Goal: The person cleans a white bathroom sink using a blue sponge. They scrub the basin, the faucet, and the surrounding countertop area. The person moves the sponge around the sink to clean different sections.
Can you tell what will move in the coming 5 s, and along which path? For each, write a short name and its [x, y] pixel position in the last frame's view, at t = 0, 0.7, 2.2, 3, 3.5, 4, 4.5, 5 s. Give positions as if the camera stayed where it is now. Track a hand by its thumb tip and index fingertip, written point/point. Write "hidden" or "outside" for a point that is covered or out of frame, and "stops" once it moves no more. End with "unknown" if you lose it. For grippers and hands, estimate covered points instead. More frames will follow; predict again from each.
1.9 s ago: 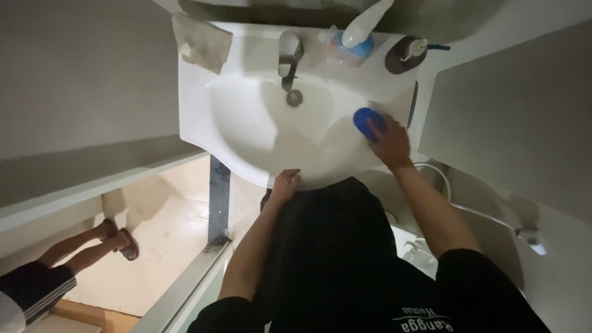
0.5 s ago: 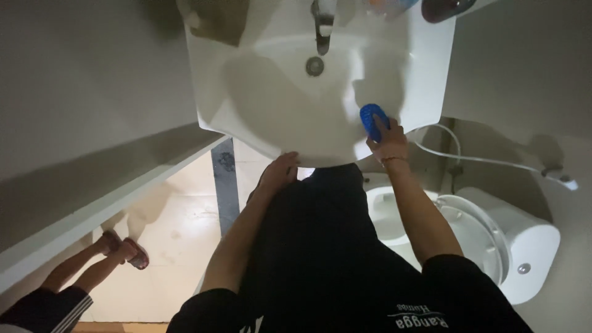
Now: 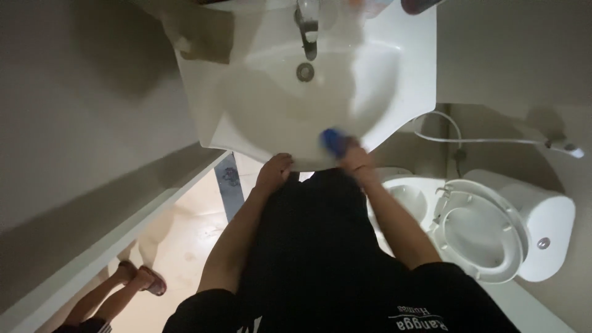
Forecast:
blue oval scrub brush: [334, 143] [276, 147] [253, 121] [277, 139] [344, 142] [382, 134] [388, 107] [418, 42]
left hand: [289, 169]/[292, 161] [280, 158]/[274, 143] [262, 120]/[250, 114] [286, 150]/[283, 134] [351, 161]/[343, 139] [351, 156]/[346, 130] [319, 157]/[312, 144] [318, 153]/[312, 146]
right hand: [331, 158]/[343, 148] [275, 173]/[279, 153] [312, 162]/[320, 151] [345, 156]/[349, 146] [343, 153]/[347, 134] [390, 142]/[392, 122] [394, 120]/[395, 97] [409, 60]/[418, 44]

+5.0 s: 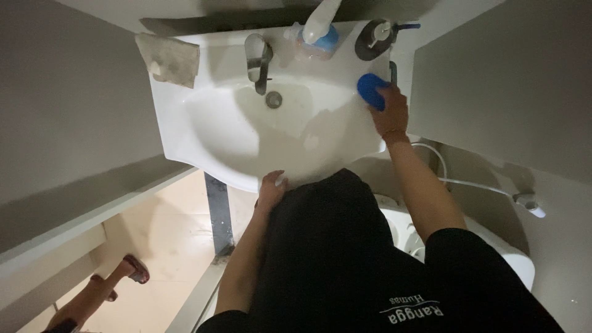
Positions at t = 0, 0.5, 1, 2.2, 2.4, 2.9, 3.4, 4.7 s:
blue oval scrub brush: [375, 92] [343, 113] [308, 154] [319, 145] [275, 168] [272, 171] [192, 125] [179, 117]
left hand: [286, 179]/[282, 171] [285, 178]/[283, 170] [286, 182]/[283, 174] [284, 186]/[284, 178] [279, 174]/[273, 166] [275, 185]/[268, 164] [206, 136]/[195, 117] [197, 125]/[172, 113]
right hand: [368, 106]/[375, 93] [348, 126]/[341, 113] [315, 164]/[313, 153] [326, 153]/[324, 144] [278, 184]/[285, 178] [286, 178]/[290, 167] [286, 181]/[289, 171] [295, 181]/[297, 173]

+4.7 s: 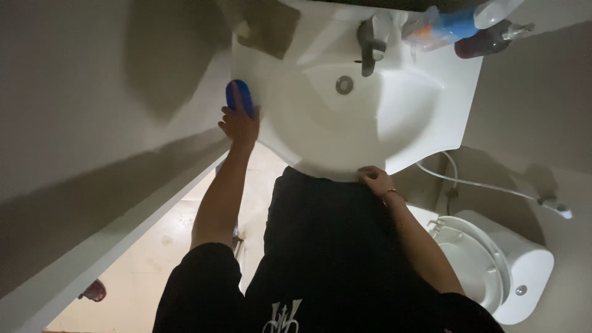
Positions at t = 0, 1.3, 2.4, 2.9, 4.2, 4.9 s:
blue oval scrub brush: [240, 99] [277, 134] [257, 99] [232, 97] [340, 163] [400, 123]
left hand: [258, 110]/[232, 94] [285, 146]/[276, 124] [269, 113]/[243, 105] [250, 109]/[224, 97] [351, 184]/[338, 153] [353, 177]/[348, 161]
right hand: [362, 178]/[360, 170] [360, 172]/[361, 169] [362, 170]/[364, 168] [360, 170]/[363, 166] [360, 179]/[360, 168] [403, 134]/[408, 124]

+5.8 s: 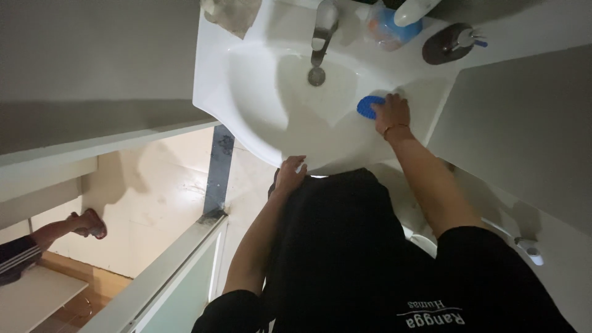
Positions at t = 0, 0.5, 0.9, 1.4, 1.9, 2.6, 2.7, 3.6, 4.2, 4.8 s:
blue oval scrub brush: [373, 107] [334, 135] [349, 127] [362, 127] [286, 130] [284, 137] [275, 134] [232, 56] [267, 122] [284, 137]
left hand: [304, 165]/[304, 156] [306, 164]/[306, 155] [304, 168]/[306, 158] [290, 166]/[291, 158] [271, 156]/[272, 151] [257, 142]/[255, 138] [266, 139]/[265, 132] [233, 70]/[235, 54] [267, 134]/[269, 117] [278, 147]/[285, 129]
right hand: [375, 112]/[374, 107] [339, 145]/[340, 135] [350, 130]/[353, 124] [362, 141]/[369, 126] [282, 149]/[291, 130] [276, 150]/[291, 144] [265, 150]/[278, 139] [300, 167]/[309, 166] [302, 168]/[311, 168] [307, 170]/[316, 170]

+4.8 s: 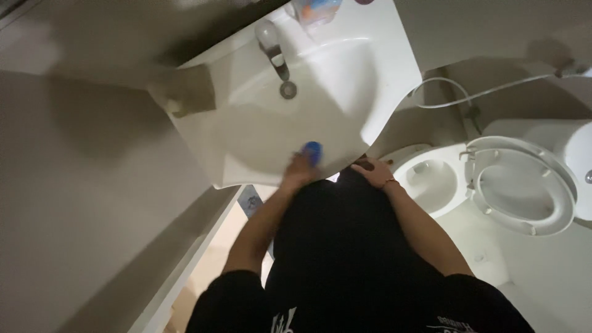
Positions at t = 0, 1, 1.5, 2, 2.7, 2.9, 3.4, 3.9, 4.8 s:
blue oval scrub brush: [311, 155] [318, 152] [282, 150] [286, 158] [343, 147] [344, 148] [358, 75] [347, 118] [351, 70]
left hand: [312, 166]/[307, 148] [326, 162]/[309, 152] [291, 159]/[283, 143] [296, 165]/[282, 153] [362, 155]/[337, 143] [362, 155]/[338, 143] [349, 167]/[334, 154] [345, 162]/[330, 150] [338, 165]/[331, 158]
right hand: [352, 166]/[357, 161] [358, 167]/[365, 164] [367, 166]/[372, 164] [368, 158]/[373, 155] [362, 151]/[353, 140] [349, 152]/[340, 143] [364, 87]/[360, 77] [353, 120]/[350, 111] [352, 75]/[351, 71]

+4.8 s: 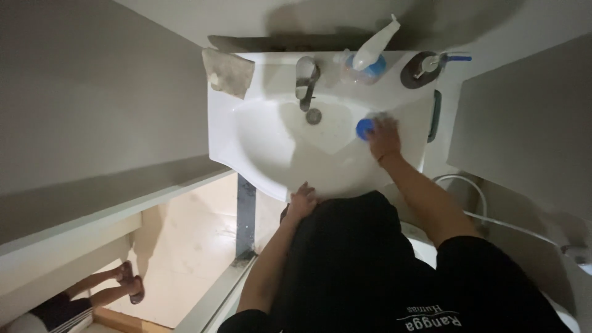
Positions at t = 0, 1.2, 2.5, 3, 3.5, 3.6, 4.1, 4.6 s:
blue oval scrub brush: [369, 130] [340, 158] [298, 172] [336, 146] [296, 150] [318, 147] [258, 153] [328, 131]
left hand: [316, 200]/[315, 190] [317, 207]/[316, 195] [314, 209]/[313, 197] [287, 204]/[290, 196] [249, 192]/[252, 190] [246, 191]/[249, 188] [233, 183]/[238, 178] [237, 188]/[238, 184]
right hand: [367, 134]/[369, 130] [345, 166]/[340, 157] [306, 187]/[301, 171] [340, 164]/[344, 155] [297, 165]/[299, 156] [320, 159]/[319, 150] [257, 168]/[267, 157] [322, 148]/[326, 131]

